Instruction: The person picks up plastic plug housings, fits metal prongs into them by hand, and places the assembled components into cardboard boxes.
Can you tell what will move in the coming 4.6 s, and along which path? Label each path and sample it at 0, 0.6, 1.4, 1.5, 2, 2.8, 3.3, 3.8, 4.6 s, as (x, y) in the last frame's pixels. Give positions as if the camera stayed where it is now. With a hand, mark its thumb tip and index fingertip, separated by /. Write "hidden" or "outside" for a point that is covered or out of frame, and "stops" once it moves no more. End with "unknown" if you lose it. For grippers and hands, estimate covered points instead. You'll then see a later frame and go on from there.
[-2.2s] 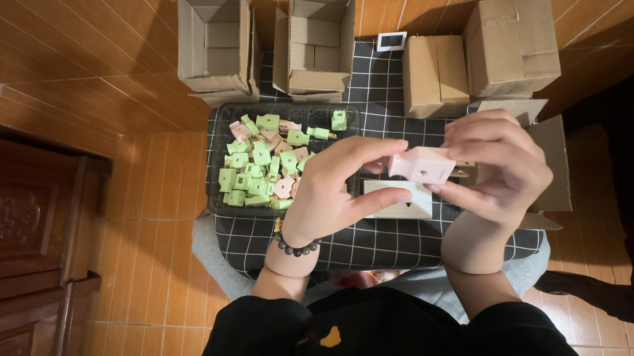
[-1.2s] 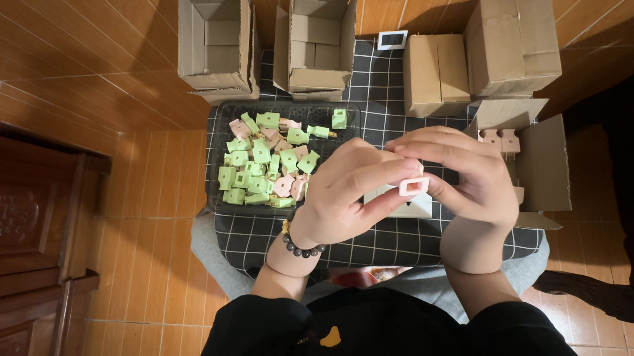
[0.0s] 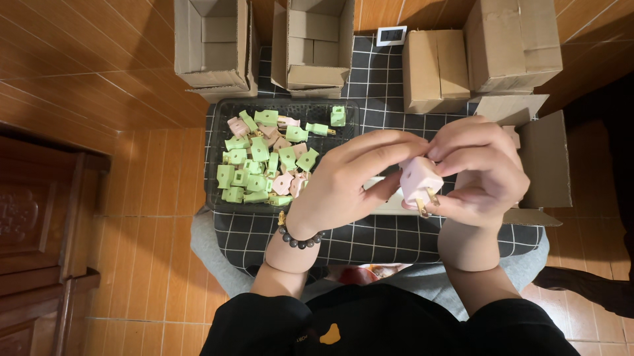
pink plug with metal prongs: (420, 181) (426, 179) (381, 141) (378, 147) (379, 173) (396, 176) (407, 178) hidden hidden
left hand: (408, 171)/(422, 149) (403, 182)/(422, 154) (372, 160)/(369, 126) (370, 164)/(374, 134) (373, 182)/(377, 170) (394, 181)/(389, 177) (405, 182)/(415, 176) (422, 172)/(425, 157) (412, 197)/(412, 167)
right hand: (422, 196)/(438, 167) (430, 196)/(455, 176) (395, 205)/(408, 155) (388, 217)/(399, 167) (399, 201)/(414, 158) (395, 205)/(407, 164) (397, 201)/(409, 161) (398, 193)/(415, 156) (399, 197)/(417, 159)

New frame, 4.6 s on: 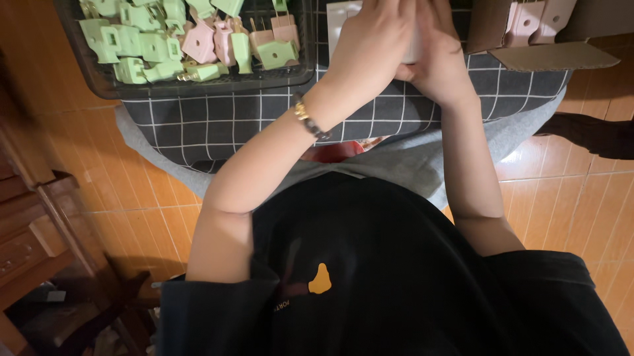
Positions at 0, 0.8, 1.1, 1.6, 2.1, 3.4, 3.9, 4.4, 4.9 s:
pink plug with metal prongs: hidden (434, 73) outside outside outside outside outside stops
white socket plate: (371, 35) (371, 35) (371, 35) (371, 35) (371, 35) (371, 35) (371, 35) (379, 6) outside
left hand: (395, 61)/(397, 8) (416, 96)/(430, 65) (414, 107)/(430, 66) (408, 118)/(418, 96) (405, 117)/(415, 96) (405, 118)/(411, 104) (402, 107)/(411, 99) (383, 11)/outside (408, 49)/outside
right hand: (376, 64)/outside (427, 97)/(443, 66) (587, 20)/outside outside outside outside outside (459, 69)/(612, 84) (485, 61)/outside

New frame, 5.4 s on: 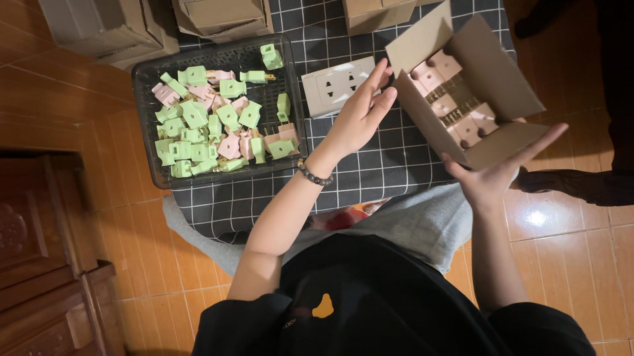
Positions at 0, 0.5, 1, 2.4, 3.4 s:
small cardboard box of pink plugs: (457, 101) (392, 148) (370, 147) (359, 148) (363, 150)
left hand: (392, 93)/(384, 60) (344, 191)/(330, 141) (339, 203)/(320, 155) (341, 182)/(342, 168) (353, 182)/(366, 164)
right hand: (445, 155)/(564, 131) (422, 203)/(490, 112) (403, 183)/(420, 106) (386, 175)/(381, 140) (404, 184)/(397, 129)

